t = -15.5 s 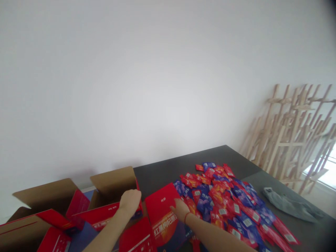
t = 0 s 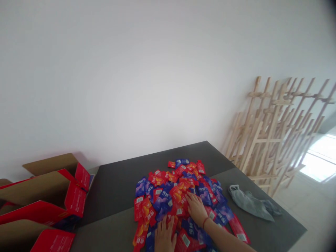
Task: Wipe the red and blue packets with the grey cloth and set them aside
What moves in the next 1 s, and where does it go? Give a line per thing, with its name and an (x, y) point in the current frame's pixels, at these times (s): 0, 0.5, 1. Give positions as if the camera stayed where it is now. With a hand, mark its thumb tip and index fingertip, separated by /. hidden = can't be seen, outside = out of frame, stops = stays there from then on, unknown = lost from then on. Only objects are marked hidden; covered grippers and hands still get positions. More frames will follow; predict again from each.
left hand: (170, 237)/(172, 218) (166, 226)/(170, 211) (163, 214)/(167, 203)
right hand: (190, 208)/(184, 196) (176, 206)/(174, 193) (173, 199)/(169, 194)

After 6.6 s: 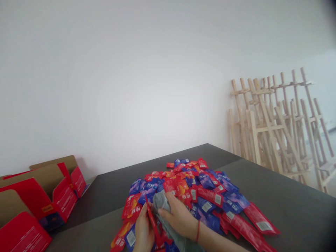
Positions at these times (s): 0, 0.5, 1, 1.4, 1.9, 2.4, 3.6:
grey cloth: (169, 220) (171, 219) (173, 218) (165, 221) (171, 216) (179, 218) (171, 219)
red packet: (153, 223) (161, 220) (162, 220) (156, 212) (158, 220) (159, 217) (156, 212)
left hand: (151, 205)/(151, 204) (159, 204)/(165, 198) (161, 204)/(168, 200) (153, 202)/(164, 199) (154, 201)/(164, 199) (153, 199)/(166, 199) (157, 203)/(163, 200)
right hand: (161, 213)/(159, 203) (162, 207)/(159, 200) (166, 210)/(158, 197) (159, 241)/(149, 229) (159, 221)/(150, 213) (171, 207)/(163, 199) (167, 236)/(160, 239)

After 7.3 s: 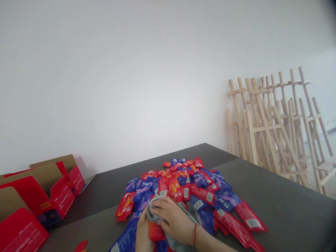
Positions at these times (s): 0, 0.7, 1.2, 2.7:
grey cloth: (171, 220) (179, 215) (179, 217) (184, 227)
red packet: (156, 228) (162, 236) (150, 211) (155, 222)
left hand: (155, 212)/(153, 205) (158, 209)/(161, 208) (147, 205)/(154, 196) (153, 209)/(150, 202)
right hand: (158, 222)/(149, 211) (160, 218)/(152, 212) (167, 233)/(161, 234) (159, 226)/(148, 210)

